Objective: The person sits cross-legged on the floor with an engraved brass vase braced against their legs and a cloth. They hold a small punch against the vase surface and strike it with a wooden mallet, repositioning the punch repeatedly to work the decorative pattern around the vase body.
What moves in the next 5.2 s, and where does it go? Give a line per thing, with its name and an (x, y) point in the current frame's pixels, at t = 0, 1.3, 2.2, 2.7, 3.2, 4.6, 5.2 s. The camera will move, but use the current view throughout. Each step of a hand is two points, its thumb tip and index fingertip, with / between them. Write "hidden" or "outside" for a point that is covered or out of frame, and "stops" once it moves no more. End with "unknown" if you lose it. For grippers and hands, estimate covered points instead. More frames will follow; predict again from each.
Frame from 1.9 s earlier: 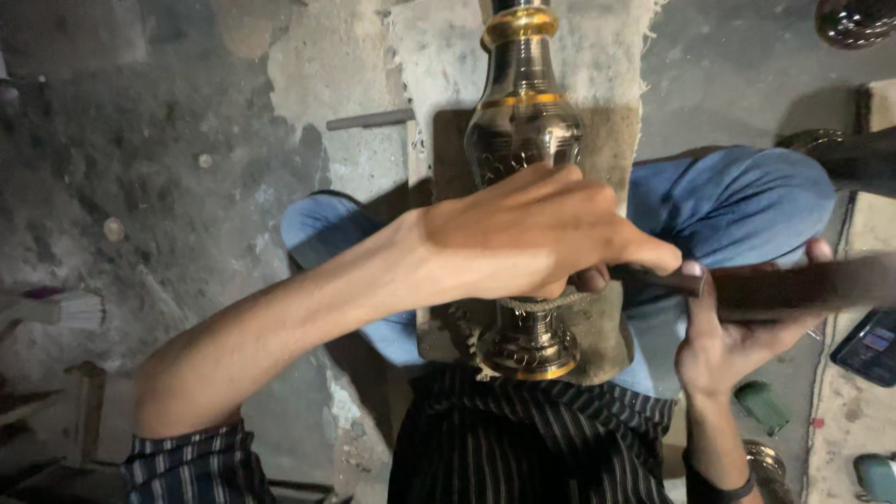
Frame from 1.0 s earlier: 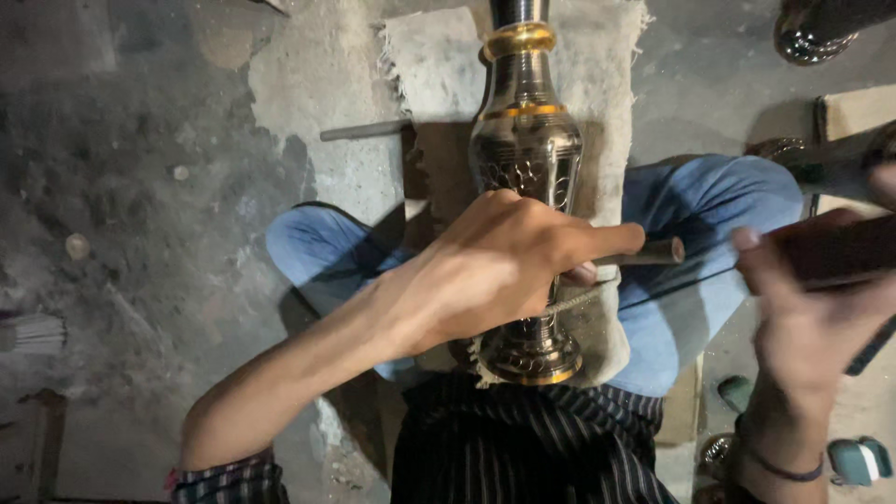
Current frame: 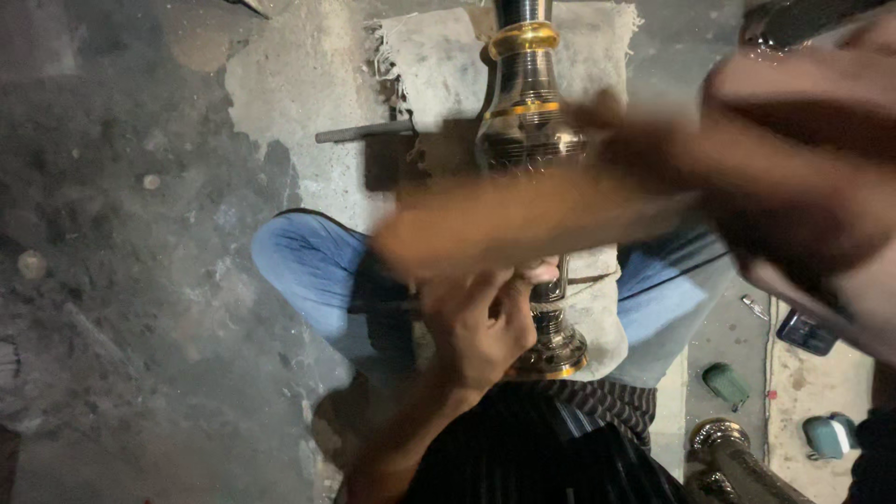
metal engraving punch: hidden (652, 232) (655, 275) (670, 285) (674, 303) (657, 256) (594, 233)
wooden mallet stick: (588, 213) (768, 226) (797, 329) (817, 337) (809, 351) (838, 267) (775, 186)
left hand: (529, 267)/(536, 260) (602, 226)/(669, 206) (612, 273)/(695, 248) (603, 281)/(690, 275) (642, 300)/(729, 294) (583, 249)/(664, 227) (557, 244)/(600, 217)
right hand: (690, 188)/(606, 159) (710, 246)/(760, 247) (714, 311)/(806, 293) (734, 314)/(836, 296) (741, 327)/(839, 311) (786, 277)/(817, 232) (773, 202)/(773, 129)

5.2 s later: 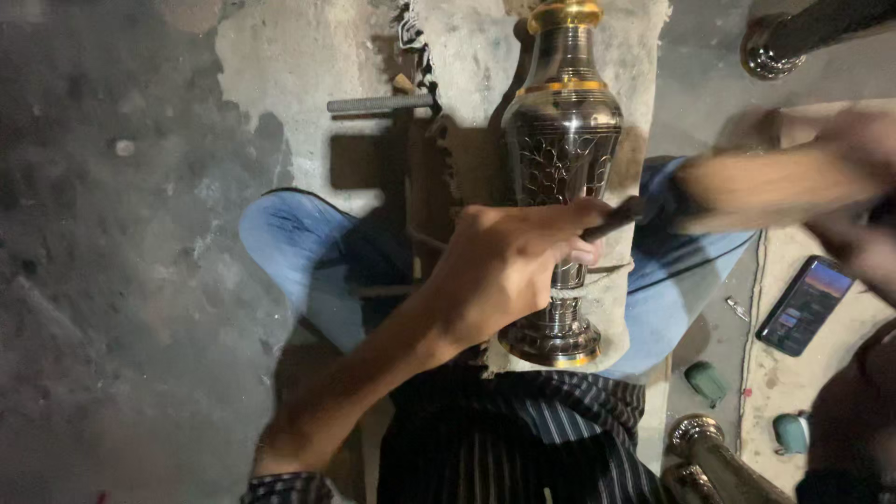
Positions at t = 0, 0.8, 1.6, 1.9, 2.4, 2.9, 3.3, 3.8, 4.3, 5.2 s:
metal engraving punch: (605, 224) (528, 256) (498, 237) (508, 245) (535, 240) (506, 180) (644, 238) (658, 269) (648, 259) (590, 222)
wooden mallet stick: (784, 186) (567, 186) (644, 144) (534, 161) (534, 177) (771, 184) (763, 220) (870, 279) (857, 239) (823, 140)
left hand: (564, 234)/(614, 207) (544, 254)/(531, 261) (535, 244)/(525, 239) (533, 249)/(538, 250) (544, 242)/(553, 237) (544, 213)/(532, 197) (606, 245)/(658, 216) (623, 266)/(689, 243) (623, 260)/(672, 240) (554, 258)/(587, 211)
right hand: (781, 202)/(786, 131) (665, 176)/(565, 132) (726, 188)/(656, 70) (645, 147)/(536, 68) (638, 140)/(558, 76) (765, 237)/(790, 157) (694, 249)/(730, 226) (826, 291)/(836, 256) (829, 299)/(843, 257) (753, 189)/(731, 109)

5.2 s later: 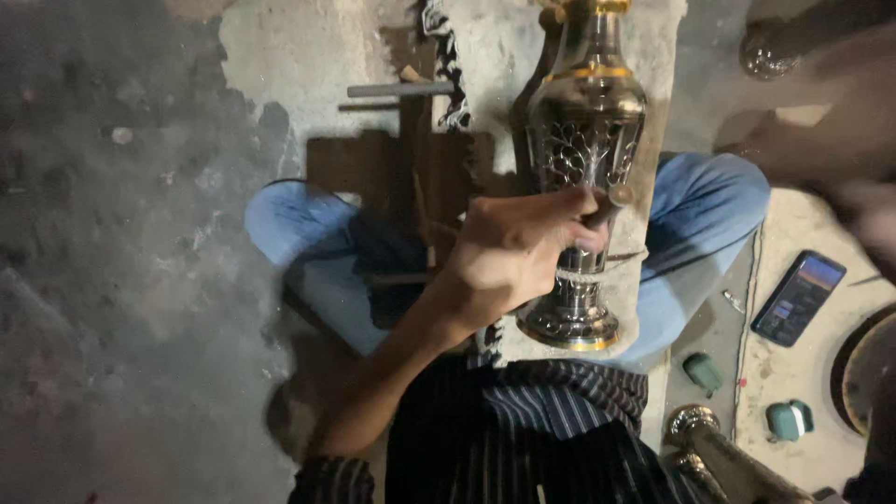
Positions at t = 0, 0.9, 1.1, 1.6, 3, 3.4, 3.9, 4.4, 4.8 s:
metal engraving punch: (602, 213) (526, 226) (492, 209) (473, 198) (585, 208) (583, 210) (579, 210) (682, 271) (691, 292)
wooden mallet stick: (833, 133) (577, 150) (669, 171) (579, 409) (737, 79) (752, 77) (813, 155) (792, 269) (776, 322)
engraved brass vase with gold bands: (587, 144) (587, 144) (587, 144) (566, 146) (587, 137) stops
left hand: (565, 249)/(600, 201) (550, 237)/(551, 237) (525, 220)/(523, 222) (504, 220)/(485, 206) (567, 227)/(590, 199) (569, 229)/(587, 203) (581, 224)/(598, 206) (637, 271)/(720, 254) (639, 273)/(725, 277)
right hand: (763, 181)/(743, 103) (749, 112)/(631, 98) (747, 234)/(721, 132) (607, 352)/(619, 342) (735, 164)/(721, 60) (726, 163)/(684, 121) (739, 194)/(770, 126) (696, 271)/(730, 256) (755, 284)/(829, 294)

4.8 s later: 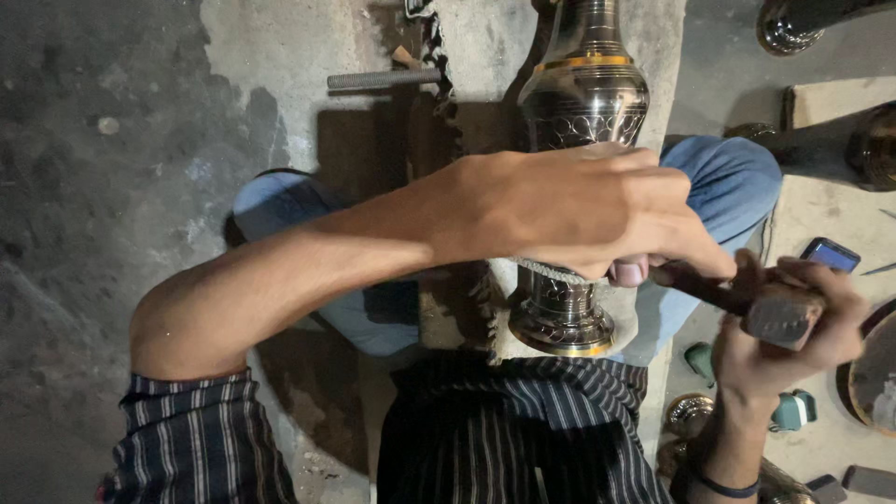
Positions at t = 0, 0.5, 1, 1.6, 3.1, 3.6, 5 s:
metal engraving punch: (693, 287) (684, 263) (599, 220) (545, 209) (693, 242) (685, 263) (610, 200)
wooden mallet stick: (781, 314) (856, 268) (757, 164) (718, 48) (824, 280) (855, 304) (872, 81)
left hand: (639, 266)/(728, 272) (601, 225)/(697, 226) (573, 212)/(618, 184) (563, 210)/(567, 205) (648, 231)/(743, 214) (622, 236)/(723, 239) (566, 210)/(619, 181)
right hand: (761, 274)/(838, 285) (809, 270)/(788, 248) (768, 131)/(763, 105) (774, 124)/(770, 85) (774, 275)/(815, 256) (822, 285)/(806, 284) (771, 109)/(726, 65)

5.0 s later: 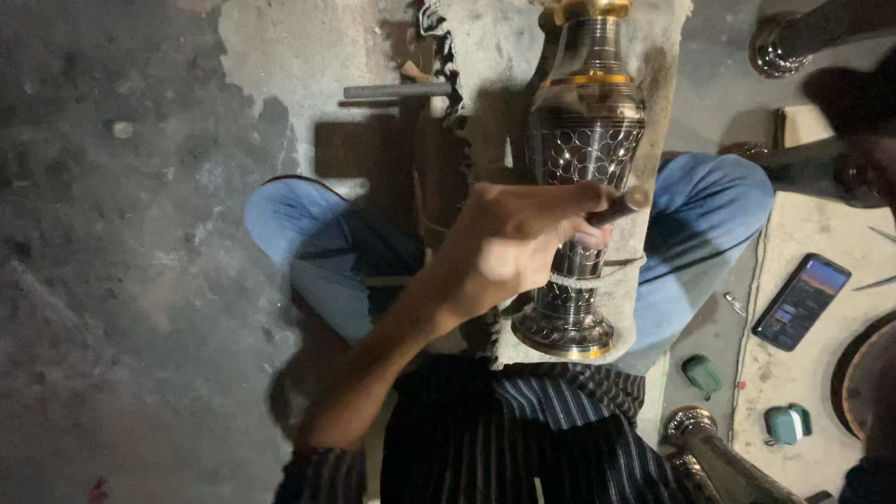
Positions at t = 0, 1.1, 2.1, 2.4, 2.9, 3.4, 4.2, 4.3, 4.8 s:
metal engraving punch: (610, 211) (539, 190) (570, 183) (596, 184) (657, 229) (683, 261) (654, 233) (617, 189) (566, 191)
wooden mallet stick: (857, 105) (832, 116) (719, 108) (711, 99) (847, 231) (817, 247) (786, 247) (746, 214) (840, 125)
left hand: (567, 220)/(618, 193) (566, 208)/(556, 201) (571, 200)/(595, 169) (580, 202)/(606, 161) (608, 241)/(674, 213) (624, 247)/(713, 244) (596, 214)/(660, 218) (613, 203)/(650, 179) (571, 208)/(571, 176)
right hand: (763, 128)/(721, 87) (749, 128)/(803, 106) (728, 114)/(725, 76) (732, 123)/(723, 90) (809, 232)/(786, 211) (750, 261)/(810, 215) (789, 301)/(828, 250) (762, 285)/(792, 237) (727, 173)/(790, 133)

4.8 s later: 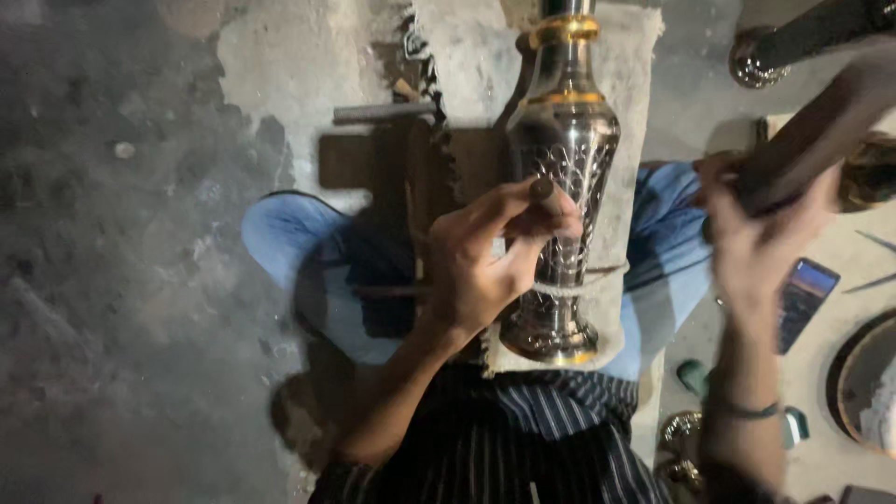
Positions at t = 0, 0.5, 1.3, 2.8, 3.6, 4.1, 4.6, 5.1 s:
metal engraving punch: (552, 202) (593, 203) (657, 204) (544, 194) (571, 188) (619, 188) (589, 183) (623, 188)
wooden mallet stick: (815, 133) (568, 152) (820, 175) (752, 218) (634, 107) (828, 156) (641, 121) (813, 139)
left hand: (557, 218)/(555, 187) (532, 219)/(545, 207) (611, 217)/(667, 177) (558, 214)/(558, 208) (560, 209)/(574, 181) (601, 206)/(617, 190) (561, 206)/(589, 178) (608, 203)/(628, 189)
right hand: (711, 181)/(768, 142) (697, 133)/(699, 86) (805, 179)/(794, 173) (667, 225)/(688, 230) (726, 141)/(719, 96) (803, 174)/(795, 122) (735, 155)/(704, 59) (714, 184)/(794, 125)

